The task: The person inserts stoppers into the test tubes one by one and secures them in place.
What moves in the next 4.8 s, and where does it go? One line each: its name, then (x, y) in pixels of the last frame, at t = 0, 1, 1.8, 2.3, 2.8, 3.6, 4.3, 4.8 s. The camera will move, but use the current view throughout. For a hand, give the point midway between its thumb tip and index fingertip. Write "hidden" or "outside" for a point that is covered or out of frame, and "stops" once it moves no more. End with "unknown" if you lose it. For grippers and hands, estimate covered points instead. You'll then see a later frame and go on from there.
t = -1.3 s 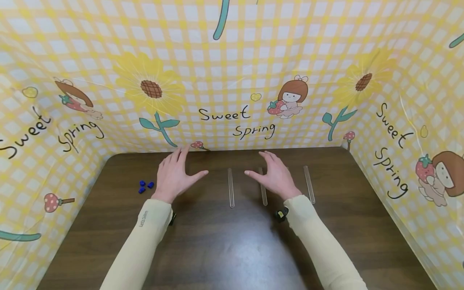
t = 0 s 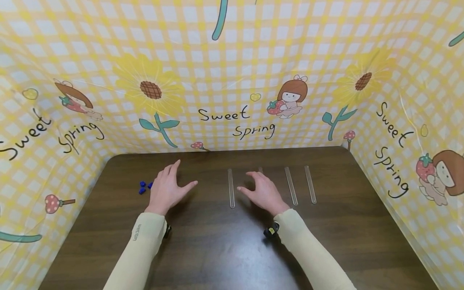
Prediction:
left hand: (182, 170) (169, 172) (164, 167) (164, 169) (168, 171) (171, 171) (175, 169) (175, 170)
right hand: (235, 180) (229, 188) (227, 187) (227, 187) (226, 188) (225, 189) stops

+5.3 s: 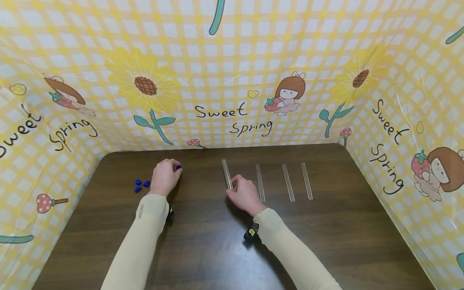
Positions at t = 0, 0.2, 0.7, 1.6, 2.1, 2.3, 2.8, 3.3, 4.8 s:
clear glass test tube: (228, 178) (228, 177) (228, 178) (226, 178) (227, 181) (227, 182) (228, 184) (226, 185) (225, 187)
small blue stopper: (178, 168) (182, 166) (189, 165) (196, 163) (202, 161) (205, 161) (211, 160) (215, 158) (217, 161)
left hand: (174, 167) (178, 166) (185, 164) (193, 162) (199, 161) (201, 161) (207, 159) (211, 157) (214, 161)

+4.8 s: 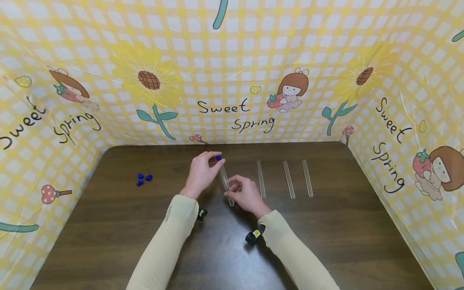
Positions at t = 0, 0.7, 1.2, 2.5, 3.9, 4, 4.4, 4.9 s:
left hand: (216, 157) (217, 159) (217, 159) (217, 157) (212, 159) (212, 159) (210, 158) (203, 157)

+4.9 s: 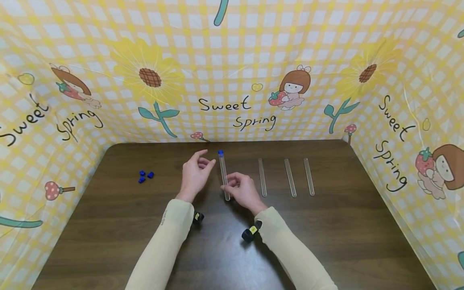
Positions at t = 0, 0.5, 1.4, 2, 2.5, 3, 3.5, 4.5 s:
clear glass test tube: (224, 177) (227, 177) (234, 175) (238, 174) (240, 175) (241, 174) (242, 176) (242, 178)
small blue stopper: (220, 153) (224, 153) (231, 152) (237, 151) (240, 152) (240, 153) (240, 155) (241, 159)
left hand: (204, 154) (198, 157) (182, 162) (169, 162) (153, 166) (148, 170) (145, 174) (145, 174)
right hand: (216, 182) (219, 181) (225, 180) (230, 178) (232, 178) stops

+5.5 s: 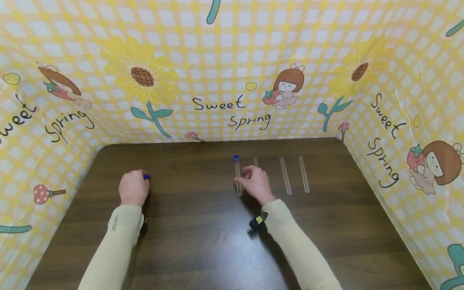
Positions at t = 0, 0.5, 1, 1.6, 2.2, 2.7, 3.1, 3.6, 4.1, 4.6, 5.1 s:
clear glass test tube: (256, 164) (256, 164) (256, 164) (256, 164) (256, 164) (256, 164) (254, 174) (253, 170) (253, 170) stops
small blue stopper: (146, 176) (149, 176) (150, 174) (157, 174) (166, 171) (172, 167) (179, 164) (184, 163) (187, 162) (192, 162) (194, 161)
left hand: (140, 176) (142, 175) (144, 173) (153, 173) (162, 170) (168, 165) (174, 163) (181, 162) (184, 161) (188, 161) (191, 160)
right hand: (232, 174) (238, 170) (243, 169) (248, 170) stops

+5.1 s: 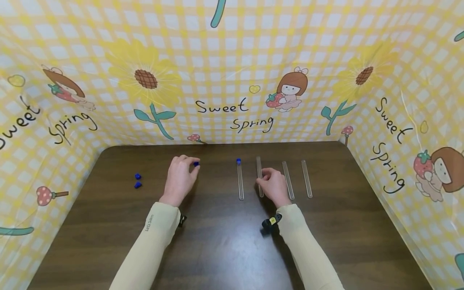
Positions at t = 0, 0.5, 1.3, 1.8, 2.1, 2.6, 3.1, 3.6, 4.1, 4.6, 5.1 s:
clear glass test tube: (260, 176) (258, 175) (250, 178) (247, 178) (244, 178) (238, 179) (231, 182) (228, 183) (225, 186) stops
small blue stopper: (196, 164) (198, 162) (203, 160) (205, 158) (207, 158) (208, 158) (211, 156) (214, 158) stops
left hand: (193, 163) (195, 160) (199, 158) (202, 158) (203, 157) (205, 158) (207, 156) (210, 157) stops
right hand: (252, 175) (249, 174) (242, 176) (239, 176) (236, 177) (229, 179) (223, 182) (220, 183) (217, 186) stops

